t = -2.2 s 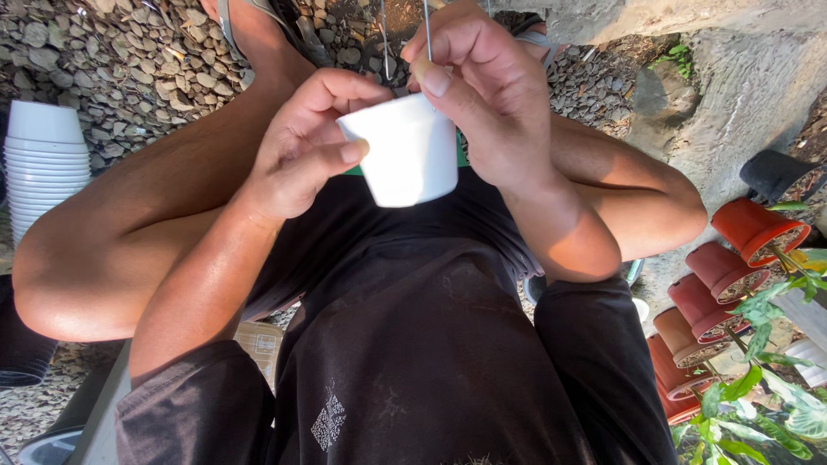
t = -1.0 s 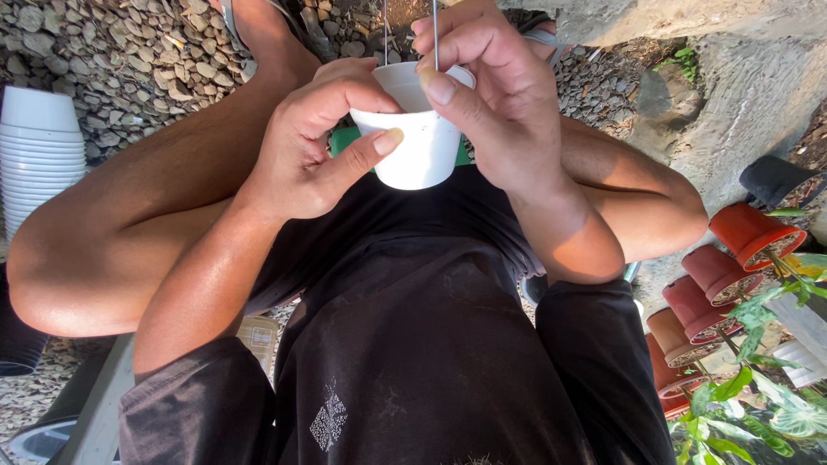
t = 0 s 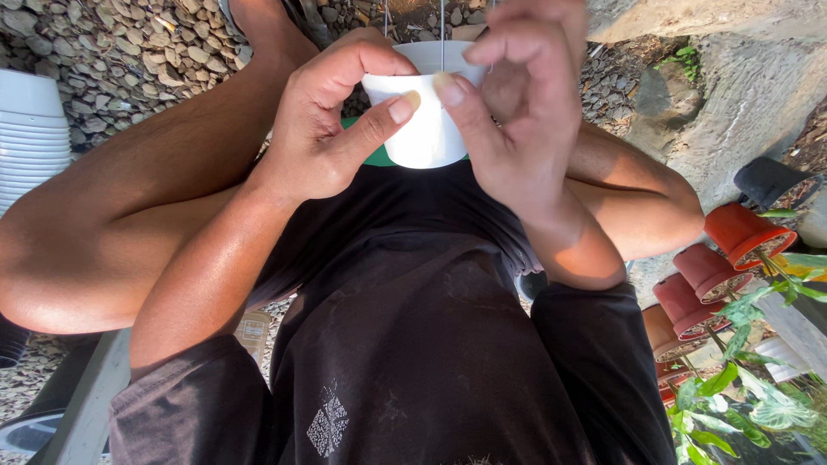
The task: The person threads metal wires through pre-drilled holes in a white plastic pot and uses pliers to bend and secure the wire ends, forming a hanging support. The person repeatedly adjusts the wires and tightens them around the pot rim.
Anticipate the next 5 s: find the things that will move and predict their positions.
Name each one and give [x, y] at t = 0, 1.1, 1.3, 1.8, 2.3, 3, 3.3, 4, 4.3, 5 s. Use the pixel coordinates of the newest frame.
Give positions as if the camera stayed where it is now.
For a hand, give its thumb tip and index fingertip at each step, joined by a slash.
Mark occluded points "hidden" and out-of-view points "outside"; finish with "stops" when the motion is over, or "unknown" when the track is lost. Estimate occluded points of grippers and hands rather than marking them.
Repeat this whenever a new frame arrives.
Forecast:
white plastic pot: [425, 110] [445, 100] [445, 100] [448, 94] [445, 87] [441, 115] [448, 123] [425, 152] [405, 144] [351, 160]
three-strand metal wire hanger: [442, 31] [486, 44] [485, 45] [489, 41] [483, 40] [471, 52] [467, 49] [421, 32] [450, 7] [419, 8]
left hand: [411, 107]/[408, 97] [440, 104]/[430, 100] [441, 106]/[433, 101] [439, 101]/[437, 93] [450, 107]/[452, 84] [454, 113]/[469, 87] [449, 124]/[463, 93] [422, 127]/[421, 116] [392, 114]/[388, 109] [279, 73]/[300, 105]
right hand: [447, 83]/[477, 59] [478, 83]/[492, 100] [479, 83]/[492, 103] [479, 78]/[490, 104] [475, 76]/[491, 95] [461, 86]/[485, 108] [460, 107]/[477, 84] [515, 26]/[527, 2] [481, 5]/outside [426, 55]/[451, 1]

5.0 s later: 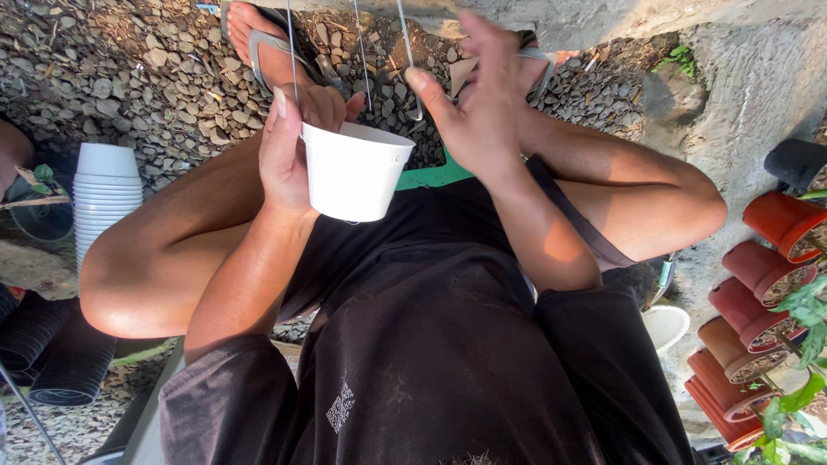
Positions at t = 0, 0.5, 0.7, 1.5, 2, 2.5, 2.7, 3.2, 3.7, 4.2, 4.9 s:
three-strand metal wire hanger: [406, 41] [422, 48] [417, 53] [401, 69] [405, 53] [406, 46] [405, 51] [404, 56] stops
left hand: [287, 101]/[308, 129] [280, 99]/[304, 136] [280, 104]/[303, 132] [289, 101]/[315, 145] [290, 89]/[318, 136] [290, 81]/[316, 128] [290, 85]/[314, 129] [289, 89]/[315, 129] [295, 94]/[318, 134] stops
right hand: [417, 79]/[434, 32] [431, 103]/[405, 91] [420, 126]/[398, 111] [389, 150]/[375, 134] [396, 138]/[378, 127] [400, 134]/[379, 121] [402, 134]/[388, 119] [406, 135]/[405, 125] [408, 133]/[400, 126] [412, 134]/[407, 126] [407, 140]/[403, 125]

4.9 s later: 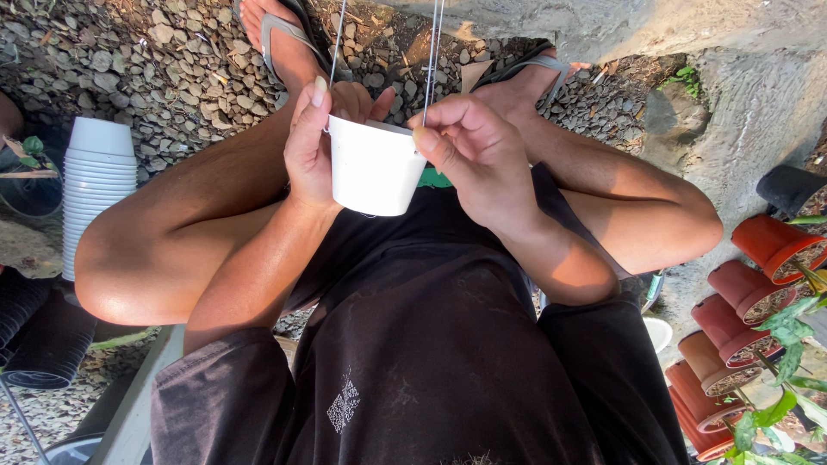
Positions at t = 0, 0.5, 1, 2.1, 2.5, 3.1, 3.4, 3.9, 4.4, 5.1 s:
white plastic pot: [376, 165] [393, 158] [403, 154] [407, 151] [401, 154] [381, 169] [381, 169] [383, 168] [393, 176] [387, 162]
three-strand metal wire hanger: [432, 59] [437, 63] [402, 57] [485, 50] [470, 58] [450, 76] [448, 76] [451, 74] [468, 82] [460, 76]
left hand: [319, 86]/[339, 126] [339, 89]/[374, 94] [393, 124]/[407, 118] [380, 127]/[401, 120] [347, 117]/[407, 116] [304, 122]/[412, 131] [303, 122]/[413, 131] [310, 118]/[418, 125] [325, 127]/[423, 129] [305, 122]/[412, 107]
right hand: [423, 141]/[421, 125] [415, 148]/[424, 137] [402, 144]/[412, 133] [484, 98]/[490, 65] [472, 114]/[468, 105] [434, 165]/[445, 162] [431, 162]/[441, 157] [432, 170]/[428, 156] [443, 180]/[436, 176] [450, 172]/[462, 160]

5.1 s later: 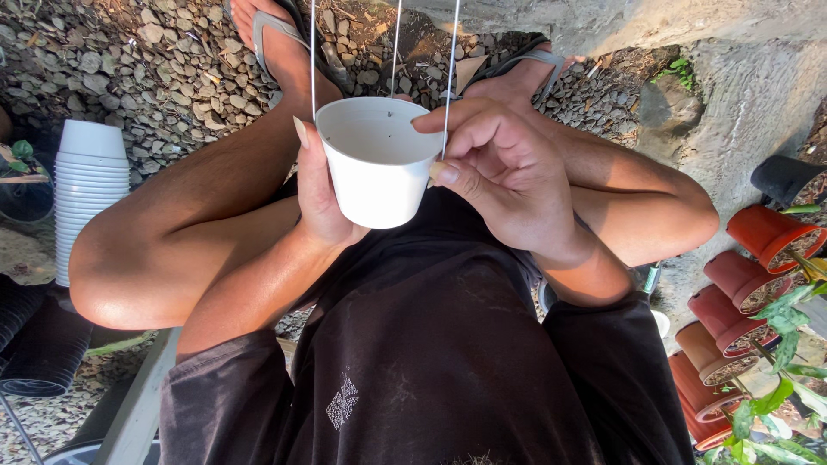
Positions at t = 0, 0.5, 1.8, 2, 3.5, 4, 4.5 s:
white plastic pot: [380, 161] [384, 161] [438, 103] [482, 93] [415, 47] [369, 12] outside
three-strand metal wire hanger: [451, 72] [454, 70] [550, 27] [470, 25] outside outside outside
left hand: [296, 123]/[404, 105] [308, 125]/[403, 107] [407, 171]/[399, 32] [449, 171]/[436, 24] [394, 138]/outside [325, 97]/outside [423, 65]/outside
right hand: [443, 170]/[455, 157] [439, 155]/[452, 148] [424, 201]/[525, 88] [445, 179]/[562, 77] [424, 192]/[544, 97] outside/[713, 420] [761, 432]/[751, 411]

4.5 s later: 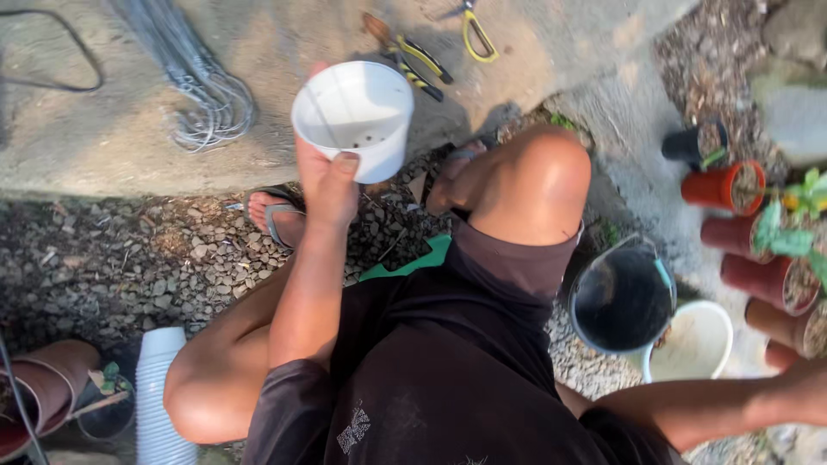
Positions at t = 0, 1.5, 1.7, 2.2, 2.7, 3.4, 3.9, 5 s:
white plastic pot: [354, 119] [358, 152] [351, 140] [347, 142] [339, 107] [325, 102] [334, 101] [379, 89]
three-strand metal wire hanger: [310, 103] [325, 98] [329, 78] [322, 78] [299, 55] [297, 14] [322, 22] outside
left hand: [351, 154]/[314, 71] [348, 209]/[319, 100] [359, 199]/[300, 102] [352, 199]/[310, 100] [358, 169]/[291, 74] [350, 155]/[268, 61] [365, 158]/[277, 77] [389, 141]/[331, 53]
right hand: outside [450, 194]/[468, 103] [394, 201]/[416, 91] [370, 196]/[390, 99] [361, 173]/[373, 79] [354, 165]/[362, 68] [362, 165]/[376, 62] [388, 152]/[425, 61]

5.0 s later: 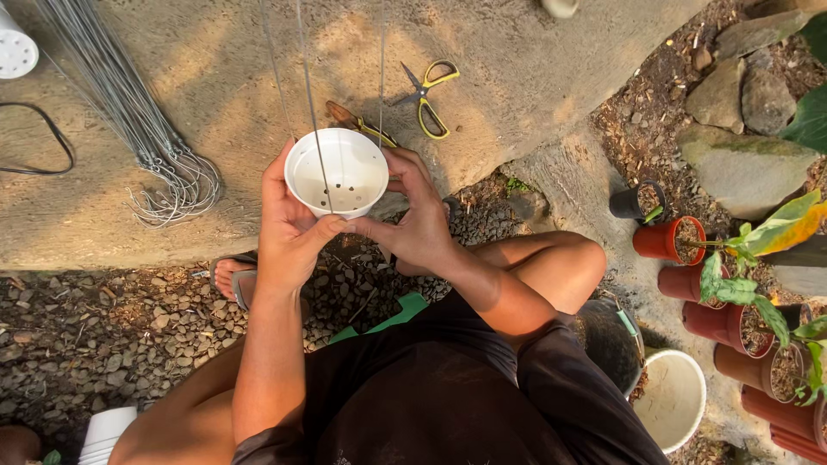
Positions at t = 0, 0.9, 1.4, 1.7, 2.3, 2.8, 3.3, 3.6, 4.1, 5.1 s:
white plastic pot: [336, 173] [329, 195] [320, 200] [284, 221] [274, 236] [317, 238] [364, 264] [365, 286] [369, 289] [346, 255]
three-strand metal wire hanger: [308, 71] [272, 163] [255, 171] [310, 160] [297, 173] [413, 155] [488, 211] [489, 233] [485, 234] [358, 164]
left hand: [345, 218]/[293, 144] [330, 252]/[294, 174] [305, 254]/[286, 173] [219, 250]/[263, 199] [207, 270]/[234, 215] [293, 285]/[293, 209] [385, 319]/[337, 224] [397, 334]/[349, 236] [400, 342]/[356, 239] [310, 279]/[336, 225]
right hand: [346, 226]/[376, 149] [336, 241]/[374, 168] [326, 260]/[367, 176] [351, 259]/[367, 190] [450, 185]/[455, 169] [398, 192]/[399, 174] [396, 240]/[374, 207] [399, 266]/[382, 251] [392, 265]/[377, 247] [338, 194]/[341, 196]

